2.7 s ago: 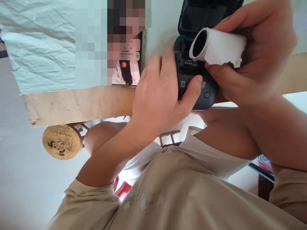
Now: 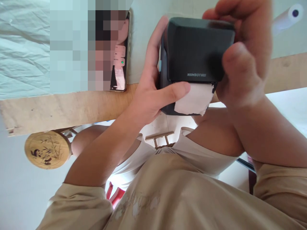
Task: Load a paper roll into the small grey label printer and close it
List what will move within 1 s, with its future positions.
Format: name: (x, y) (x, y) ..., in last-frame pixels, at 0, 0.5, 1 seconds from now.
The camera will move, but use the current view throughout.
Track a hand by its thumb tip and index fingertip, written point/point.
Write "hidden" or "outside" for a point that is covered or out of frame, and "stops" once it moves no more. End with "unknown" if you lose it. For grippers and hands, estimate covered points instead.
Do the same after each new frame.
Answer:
white paper roll: (193, 97) (186, 99) (190, 93)
left hand: (156, 83)/(166, 19) (194, 45)/(195, 22) (162, 42)/(182, 29)

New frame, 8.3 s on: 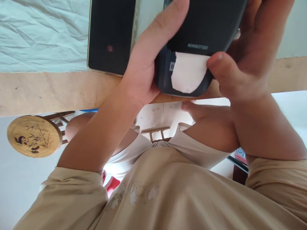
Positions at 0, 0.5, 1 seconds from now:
right hand: (234, 63)/(202, 30) (224, 44)/outside (217, 55)/outside

